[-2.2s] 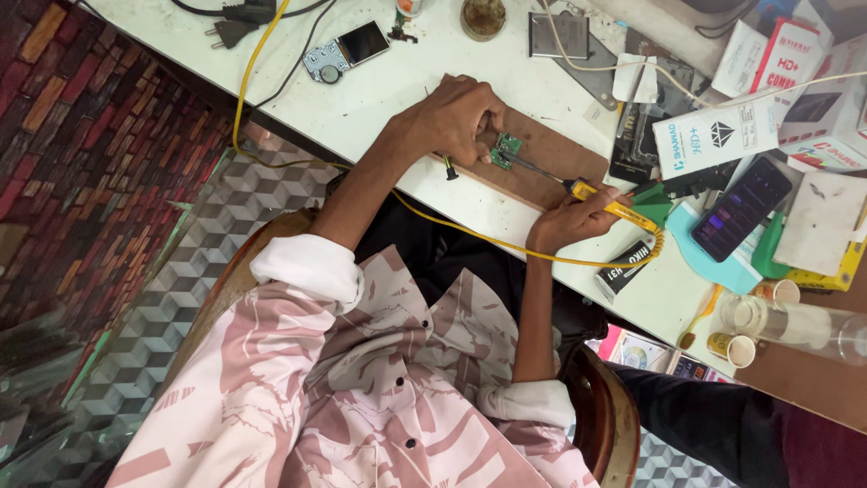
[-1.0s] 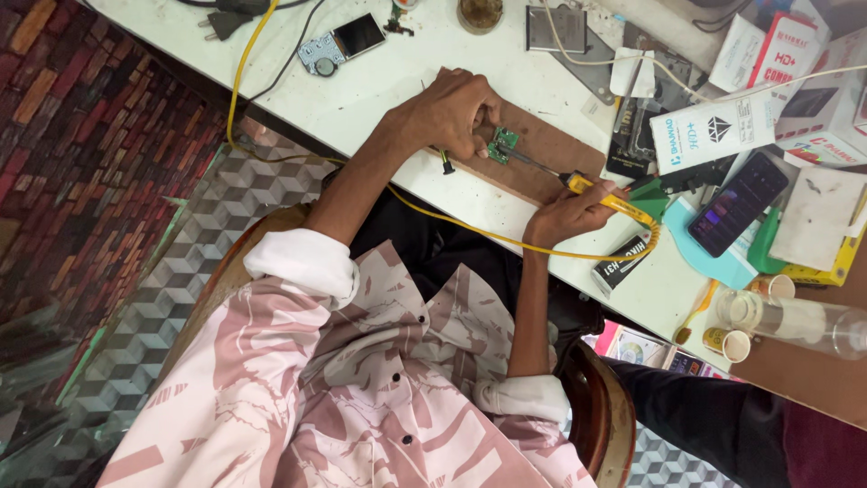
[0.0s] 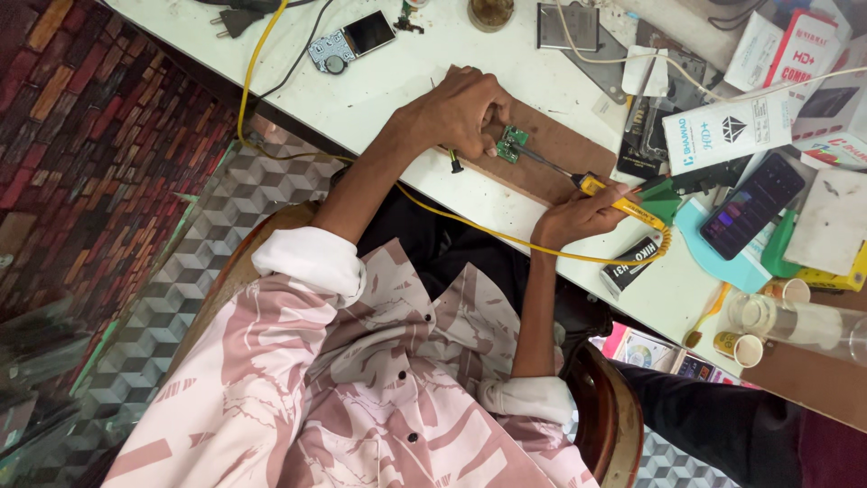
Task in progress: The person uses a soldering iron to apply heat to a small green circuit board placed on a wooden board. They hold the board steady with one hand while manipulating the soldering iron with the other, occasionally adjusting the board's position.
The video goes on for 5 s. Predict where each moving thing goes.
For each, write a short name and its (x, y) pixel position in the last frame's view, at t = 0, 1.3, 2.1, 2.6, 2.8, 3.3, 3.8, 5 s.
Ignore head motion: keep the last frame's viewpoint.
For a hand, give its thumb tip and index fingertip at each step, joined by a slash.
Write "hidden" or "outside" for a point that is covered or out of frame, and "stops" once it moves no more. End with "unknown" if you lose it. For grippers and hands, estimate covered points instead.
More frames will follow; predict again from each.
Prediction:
right hand: (624, 188)/(617, 178) (623, 187)/(622, 175) (622, 187)/(639, 179) (623, 189)/(631, 176) (626, 186)/(610, 180) (629, 187)/(613, 182) (628, 189)/(610, 186) (629, 188)/(635, 176)

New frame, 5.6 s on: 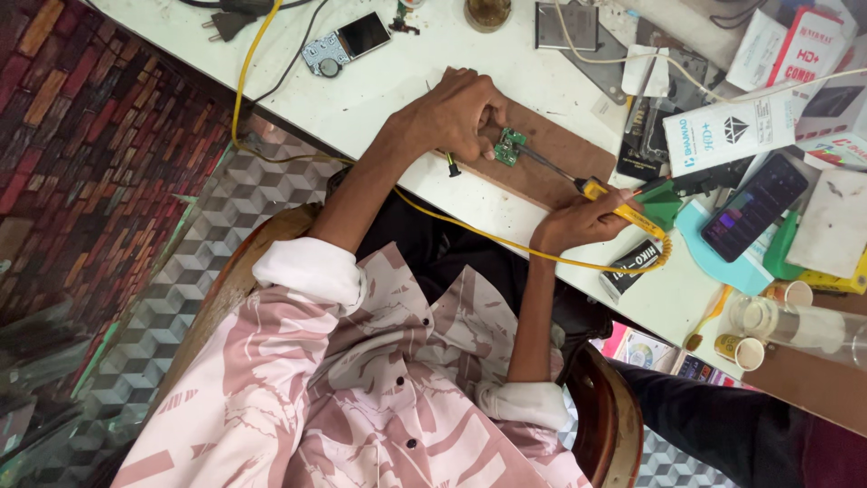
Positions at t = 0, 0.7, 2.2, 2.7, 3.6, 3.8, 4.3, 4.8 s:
yellow soldering iron: (596, 191) (594, 191) (598, 195) (593, 197) (587, 195) (585, 193) (583, 200) (577, 198)
right hand: (630, 194)/(619, 184) (626, 194)/(612, 188) (629, 194)/(609, 196) (622, 203)/(606, 202) (622, 195)/(601, 200) (616, 195)/(625, 185) (616, 199)/(592, 200) (606, 199)/(584, 206)

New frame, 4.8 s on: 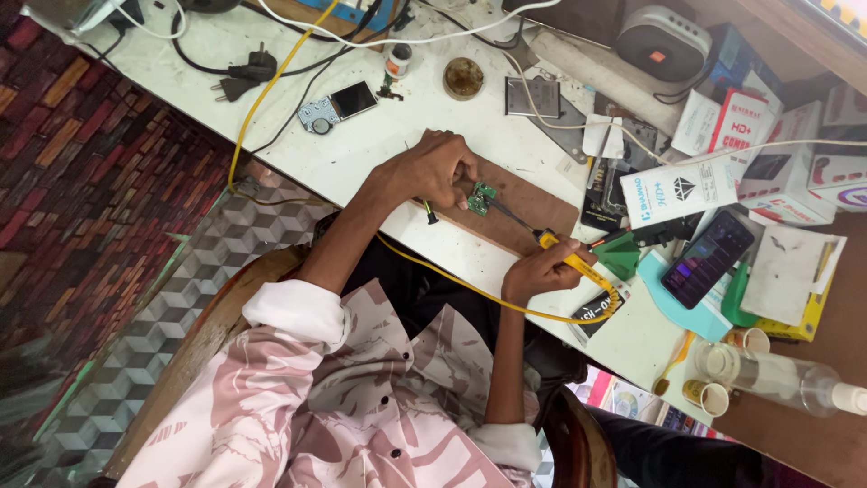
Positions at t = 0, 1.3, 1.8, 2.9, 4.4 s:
yellow soldering iron: (549, 241) (567, 257) (577, 260) stops
black and green screwdriver: (429, 211) (429, 211) (429, 211) (429, 211) (500, 155)
left hand: (458, 212)/(463, 183) (450, 209)/(487, 187) (476, 228)/(471, 183) (470, 208)/(499, 170) (497, 142)/(509, 135)
right hand: (575, 243)/(556, 249) (595, 263)/(576, 260) (603, 267)/(588, 265) (607, 277)/(592, 273) (608, 276)/(592, 271)

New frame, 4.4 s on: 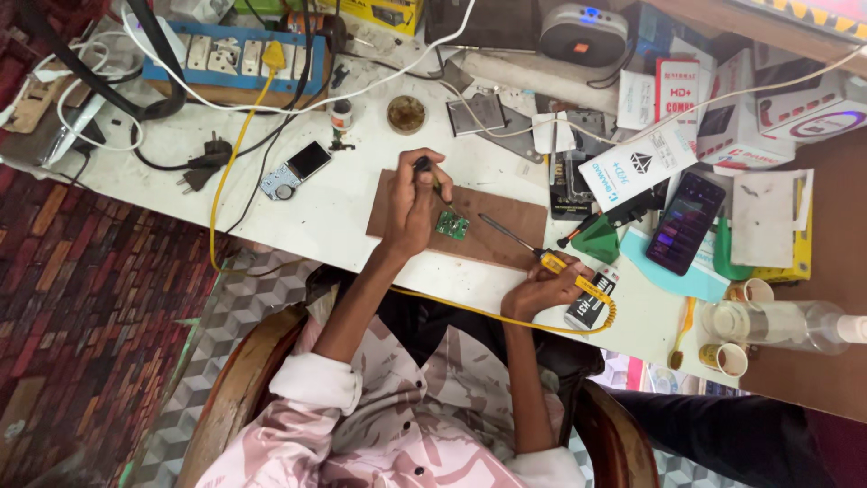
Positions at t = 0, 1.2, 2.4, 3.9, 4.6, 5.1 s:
yellow soldering iron: (553, 263) (546, 261) (528, 250) (501, 238) (485, 243) (482, 235)
black and green screwdriver: (432, 182) (457, 199) (431, 190) (429, 189) (427, 179) (427, 177)
left hand: (428, 170)/(440, 159) (461, 194)/(472, 180) (429, 190)/(437, 191) (416, 197)/(433, 184) (420, 178)/(432, 178) (417, 180)/(427, 174)
right hand: (584, 266)/(568, 265) (577, 260)/(559, 262) (561, 253)/(542, 251) (518, 229)/(514, 237) (481, 237)/(492, 238) (489, 234)/(492, 228)

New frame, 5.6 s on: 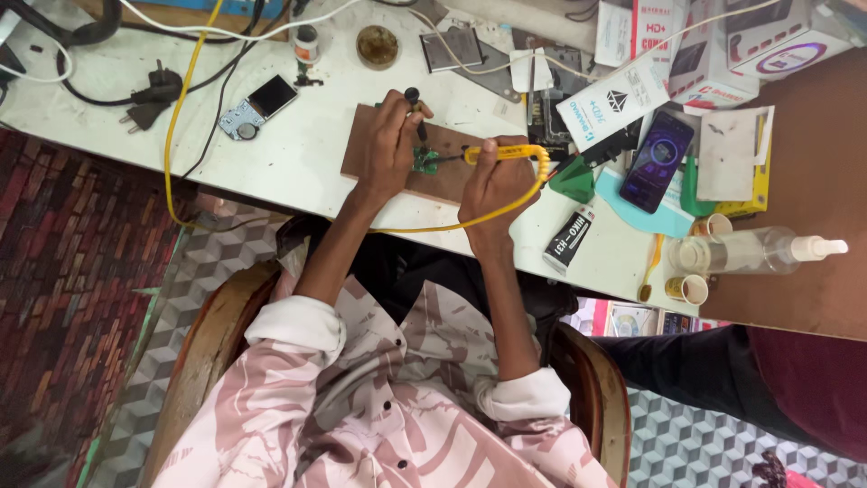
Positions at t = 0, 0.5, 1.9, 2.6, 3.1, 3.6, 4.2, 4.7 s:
yellow soldering iron: (482, 155) (479, 123) (450, 120) (449, 121) (456, 120) (447, 118) (452, 113) (447, 108)
black and green screwdriver: (417, 118) (374, 146) (280, 187) (280, 187) (280, 187) hidden hidden hidden
left hand: (416, 110)/(422, 116) (359, 151)/(380, 143) (461, 111)/(466, 91) (460, 107)/(464, 90) (463, 96)/(464, 89) (461, 90)/(455, 82) (454, 89)/(453, 82) (448, 80)/(445, 77)
right hand: (491, 139)/(488, 147) (469, 111)/(482, 134) (626, 194)/(660, 205) (662, 216)/(715, 213) (330, 269)/(339, 238) (286, 214)/(281, 173) (374, 284)/(385, 259) (629, 211)/(677, 216)

